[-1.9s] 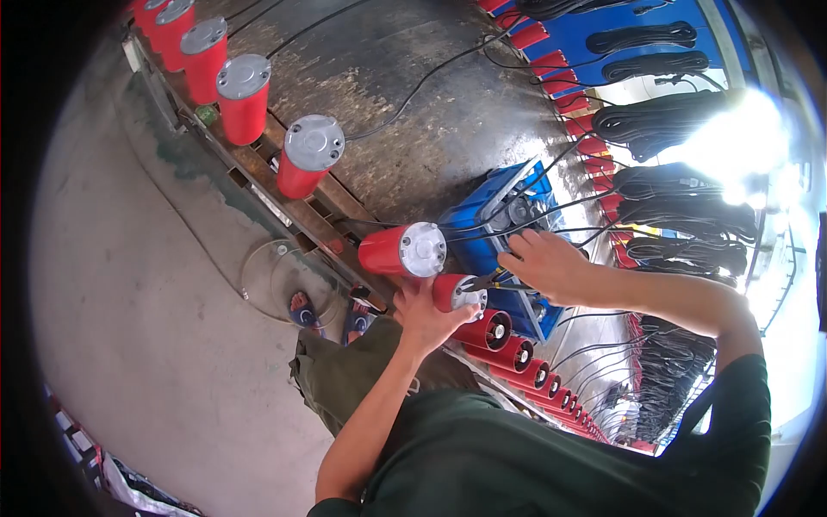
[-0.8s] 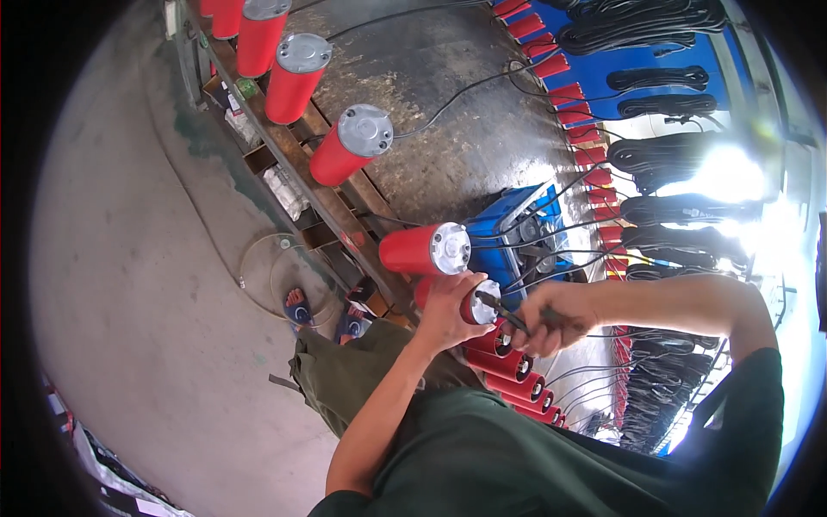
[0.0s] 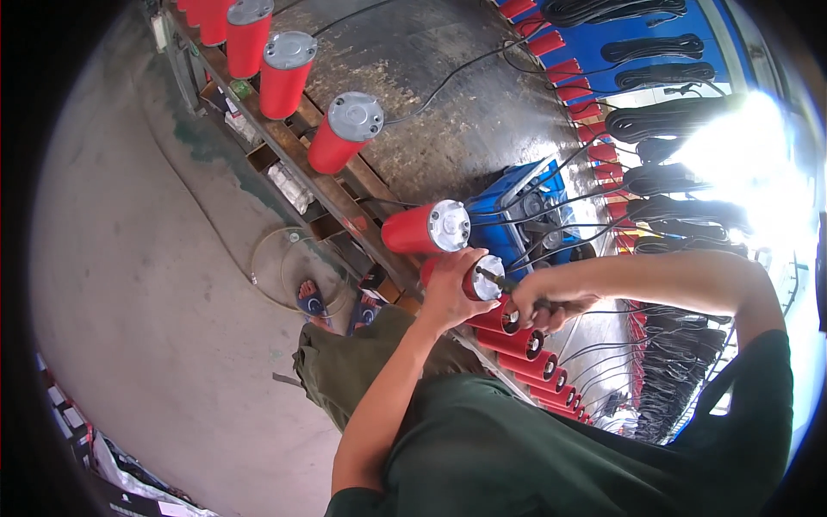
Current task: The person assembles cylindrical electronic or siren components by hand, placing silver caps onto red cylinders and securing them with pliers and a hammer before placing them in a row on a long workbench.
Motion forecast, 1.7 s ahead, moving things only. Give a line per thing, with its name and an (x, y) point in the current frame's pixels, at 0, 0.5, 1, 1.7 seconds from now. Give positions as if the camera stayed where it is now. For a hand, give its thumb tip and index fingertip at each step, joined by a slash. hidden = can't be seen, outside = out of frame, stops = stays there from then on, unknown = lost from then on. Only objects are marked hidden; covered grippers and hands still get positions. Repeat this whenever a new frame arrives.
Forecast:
green-handled pliers: (504, 283) (512, 270) (484, 217) (469, 299)
left hand: (491, 302)/(485, 251) (495, 298)/(484, 251) (457, 268)/(422, 252) (467, 256)/(446, 196)
right hand: (533, 325)/(532, 318) (556, 304)/(539, 283) (531, 219)/(497, 191) (533, 303)/(506, 300)

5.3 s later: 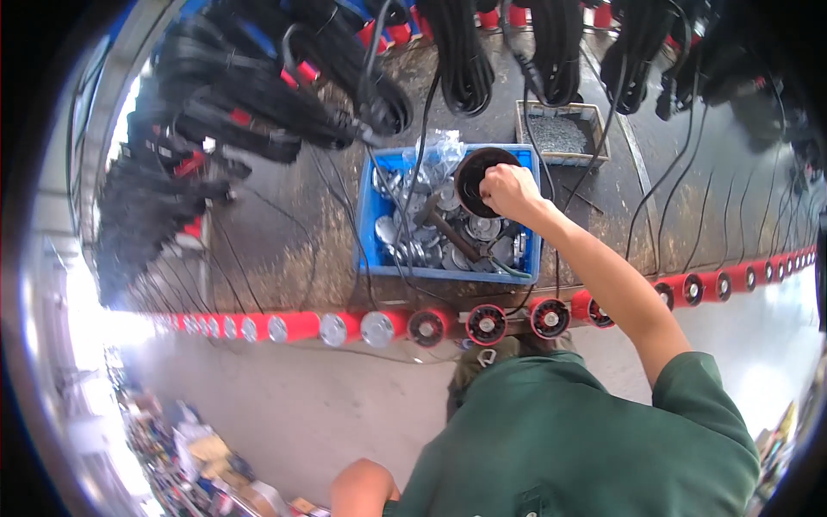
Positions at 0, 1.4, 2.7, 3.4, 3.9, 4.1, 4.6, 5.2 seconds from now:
round silver cap: hidden (430, 255) (417, 297) (396, 375) (407, 388) (408, 389) (407, 378) (437, 353)
left hand: outside (442, 282)/(420, 233) (434, 314)/(390, 277) (388, 384)/(375, 361) (401, 393)/(389, 375) (401, 394)/(390, 376) (396, 384)/(389, 363) (421, 367)/(442, 349)
right hand: (493, 198)/(493, 197) (510, 244)/(511, 238) (479, 196)/(486, 189) (489, 229)/(488, 230) (443, 330)/(428, 322) (445, 331)/(427, 321) (440, 336)/(417, 320) (453, 354)/(439, 336)

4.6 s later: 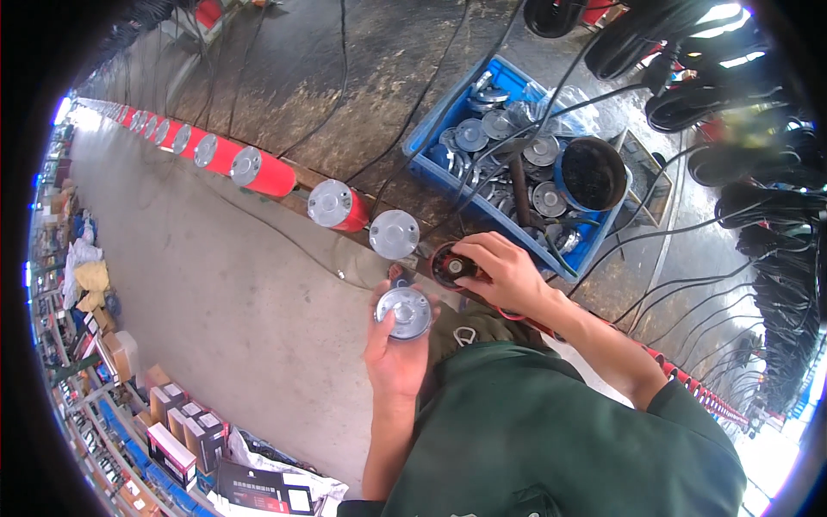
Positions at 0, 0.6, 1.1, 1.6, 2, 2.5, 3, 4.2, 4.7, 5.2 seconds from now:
hammer with brown handle: (518, 178) (518, 178) (518, 178) (518, 178) (518, 178) (518, 178) hidden (598, 210) (496, 273) (492, 277)
round silver cap: (403, 313) (461, 303) (456, 269) (460, 267) (457, 268) (458, 268) (459, 265) stops
left hand: (388, 316)/(385, 283) (429, 309)/(462, 299) (472, 294)/(425, 242) (475, 290)/(435, 241) (469, 289)/(439, 243) (467, 289)/(441, 243) (470, 287)/(443, 242) (484, 270)/(444, 237) stops
right hand: (464, 283)/(458, 252) (483, 314)/(481, 286) (471, 265)/(474, 248) (489, 262)/(482, 246) (488, 269)/(481, 253) (486, 269)/(479, 254) (483, 264)/(481, 248) (585, 260)/(588, 261) (504, 297)/(514, 282) (502, 301)/(510, 287)

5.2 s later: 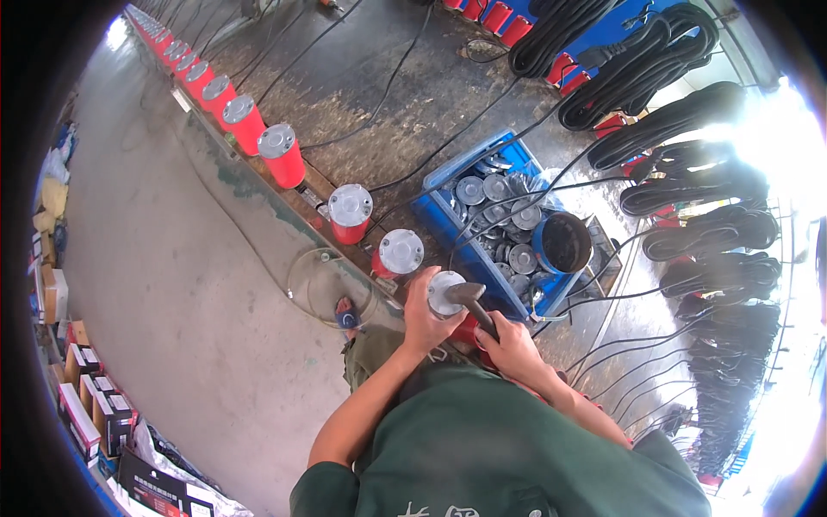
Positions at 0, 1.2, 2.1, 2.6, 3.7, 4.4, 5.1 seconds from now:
hammer with brown handle: (476, 308) (475, 310) (477, 309) (483, 308) (486, 311) (504, 258) (485, 229)
left hand: (459, 307)/(437, 267) (468, 312)/(439, 267) (467, 311)/(440, 271) (467, 306)/(442, 268) (474, 307)/(441, 267) (454, 311)/(441, 274) (421, 330)/(441, 292)
right hand: (477, 332)/(484, 322) (476, 332)/(484, 324) (480, 333)/(485, 323) (478, 328)/(486, 323) (476, 325)/(485, 323) (508, 284)/(515, 290) (538, 332)/(542, 307)

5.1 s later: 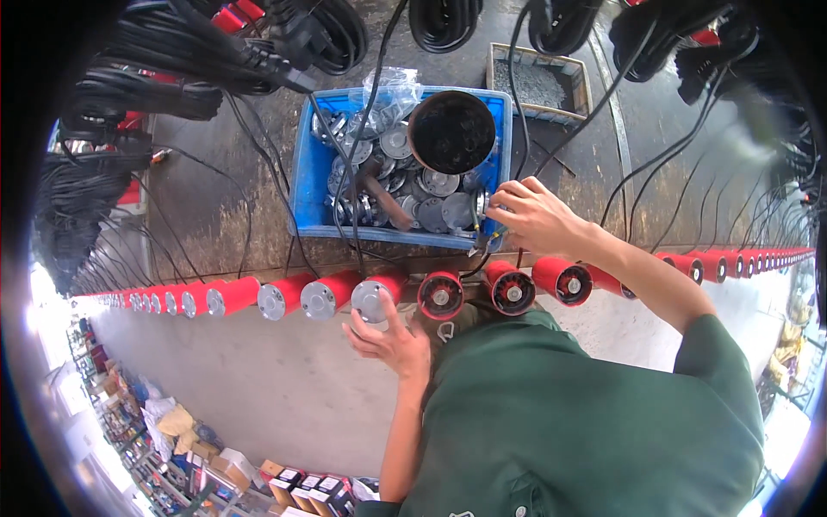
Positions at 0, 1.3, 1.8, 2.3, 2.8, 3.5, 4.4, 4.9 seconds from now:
green-handled pliers: (492, 239) (437, 252) (421, 270) (434, 279) (378, 319) (467, 231) stops
round silver cap: hidden hidden hidden hidden hidden hidden (395, 237) (444, 267)
left hand: (407, 319)/(381, 292) (420, 293)/(364, 274) (421, 289)/(370, 275) (418, 288)/(367, 274) (418, 290)/(366, 277) (389, 148)/(395, 149) (374, 232)/(376, 200) (446, 300)/(436, 218)
right hand: (515, 239)/(493, 215) (451, 241)/(410, 244) (449, 336)/(457, 323) (462, 308)/(460, 294) (380, 311)/(388, 328) (466, 174)/(466, 160) (466, 179)/(459, 171) (453, 233)/(447, 219)

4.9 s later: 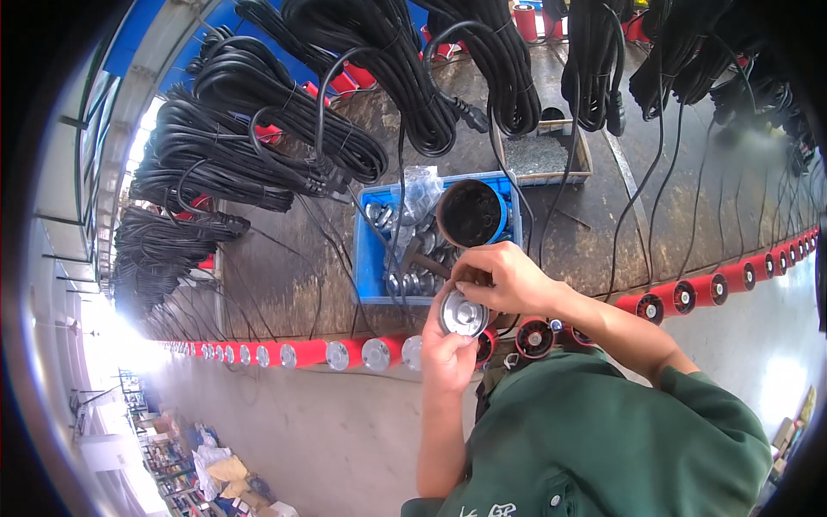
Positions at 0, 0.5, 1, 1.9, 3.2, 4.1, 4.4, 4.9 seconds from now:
round silver cap: (464, 314) (457, 314) (441, 326) (415, 398) (437, 397) (462, 382) (479, 336) (477, 346)
left hand: (466, 338)/(457, 279) (459, 340)/(444, 284) (450, 341)/(414, 311) (404, 407)/(392, 388) (423, 401)/(415, 385) (438, 387)/(449, 367) (470, 375)/(460, 363) (498, 357)/(448, 340)
right hand: (465, 287)/(460, 277) (473, 290)/(475, 276) (475, 269)/(478, 254) (488, 210)/(486, 206) (490, 346)/(473, 336) (490, 376)/(467, 368) (494, 340)/(491, 321) (490, 342)/(481, 322)

